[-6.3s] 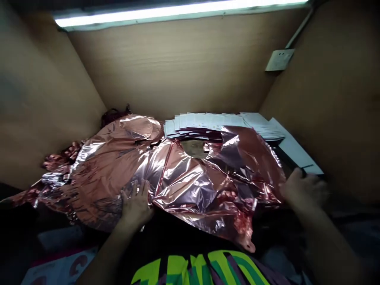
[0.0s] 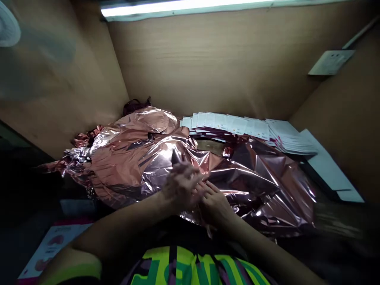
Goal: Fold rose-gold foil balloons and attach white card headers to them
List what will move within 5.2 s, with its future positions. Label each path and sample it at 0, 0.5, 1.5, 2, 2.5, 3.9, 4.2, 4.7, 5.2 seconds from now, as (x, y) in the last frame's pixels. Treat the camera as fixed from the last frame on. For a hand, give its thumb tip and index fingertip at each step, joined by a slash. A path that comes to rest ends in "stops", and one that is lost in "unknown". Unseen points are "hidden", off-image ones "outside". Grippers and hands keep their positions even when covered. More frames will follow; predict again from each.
rose-gold foil balloon: (217, 186) (218, 186) (210, 189) (234, 176) (227, 192) (206, 176) (211, 174) (210, 178) (206, 178)
left hand: (208, 190)/(208, 177) (184, 181)/(182, 168) (188, 219)/(198, 198) (191, 190)/(203, 178) (202, 175)/(200, 164) (174, 180)/(169, 169) (189, 204)/(201, 183) (186, 191)/(180, 196) (198, 193)/(198, 176)
right hand: (197, 199)/(189, 192) (265, 192)/(257, 176) (235, 190)/(246, 193) (254, 145)/(260, 144) (273, 216)/(261, 207) (235, 188)/(237, 193) (233, 188)/(237, 190) (241, 196)/(237, 200) (226, 177)/(231, 183)

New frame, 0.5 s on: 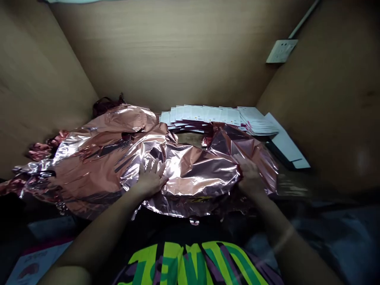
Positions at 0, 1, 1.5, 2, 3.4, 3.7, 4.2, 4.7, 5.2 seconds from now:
rose-gold foil balloon: (199, 176) (191, 180) (209, 164) (207, 180) (186, 168) (191, 166) (189, 170) (187, 171) (181, 164)
left hand: (166, 177)/(164, 164) (175, 213)/(181, 191) (173, 184)/(183, 170) (182, 168)/(180, 157) (155, 178)/(149, 168) (173, 199)/(182, 176) (166, 187)/(162, 192) (180, 186)/(179, 169) (181, 182)/(174, 166)
right hand: (238, 173)/(230, 161) (213, 177)/(223, 177) (220, 132)/(226, 131) (245, 193)/(236, 187) (213, 175)/(216, 179) (212, 175)/(216, 176) (218, 181)/(216, 185) (204, 166)/(210, 171) (198, 143)/(197, 136)

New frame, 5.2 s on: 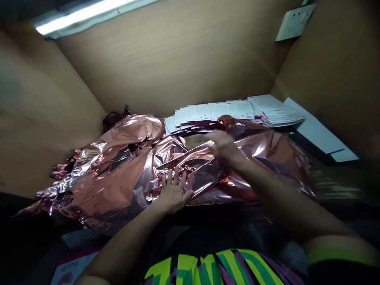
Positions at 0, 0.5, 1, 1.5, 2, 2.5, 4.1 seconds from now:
rose-gold foil balloon: (191, 170) (191, 174) (182, 165) (219, 179) (209, 176) (202, 176) (200, 177)
left hand: (193, 190)/(185, 172) (190, 209)/(189, 178) (172, 202)/(170, 182) (195, 190)/(199, 190) (206, 182)/(204, 168) (218, 194)/(209, 175) unknown
right hand: (207, 146)/(205, 138) (213, 189)/(201, 167) (184, 165)/(170, 165) (254, 183)/(239, 178) (234, 162)/(232, 164) (229, 160)/(230, 155) (242, 200)/(231, 193)

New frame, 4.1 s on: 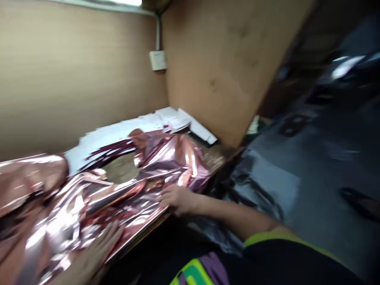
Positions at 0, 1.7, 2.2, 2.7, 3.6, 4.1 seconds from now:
rose-gold foil balloon: (122, 214) (124, 211) (147, 209) (118, 259) (116, 217) (128, 229)
right hand: (168, 210)/(158, 209) (162, 189)/(160, 177) (166, 225)/(171, 214) (110, 203)/(102, 201) (135, 233)/(138, 219) (149, 237)/(128, 235)

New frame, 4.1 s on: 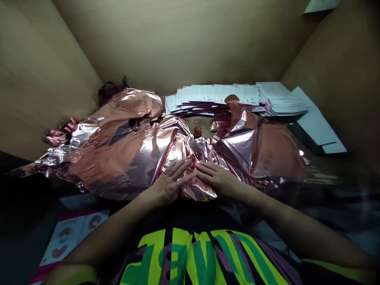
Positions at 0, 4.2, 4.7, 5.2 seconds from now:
rose-gold foil balloon: (196, 168) (195, 140) (187, 174) (183, 164)
white card sleeve with hang tab: hidden (148, 142) (143, 135) (154, 138)
left hand: (183, 192)/(193, 174) (153, 134)/(159, 131) (126, 134)/(158, 120) (137, 131)/(165, 121)
right hand: (206, 184)/(193, 171) (197, 142)/(199, 140) (188, 173)/(187, 177) (192, 166)/(195, 149)

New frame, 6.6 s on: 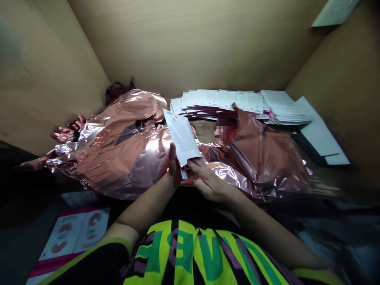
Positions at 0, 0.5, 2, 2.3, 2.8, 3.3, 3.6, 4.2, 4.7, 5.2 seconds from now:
white card sleeve with hang tab: (183, 139) (202, 170) (202, 171) (198, 169) (201, 167) (201, 171) (199, 168) (200, 162) (196, 163) (196, 157)
left hand: (173, 140)/(194, 142) (196, 152)/(189, 137) (211, 166)/(208, 150) (210, 165)/(207, 149) (210, 169)/(204, 147) (210, 196)/(202, 159) (202, 180)/(202, 154) (198, 166)/(204, 145) (193, 171)/(196, 152) (191, 162)/(197, 151)
right hand: (193, 177)/(181, 165) (195, 179)/(188, 173) (219, 198)/(213, 192) (212, 180)/(206, 165) (219, 197)/(219, 198) (219, 187)/(224, 188) (212, 176)/(206, 168) (202, 156)/(200, 155) (205, 168)/(200, 160) (203, 153)/(201, 151)

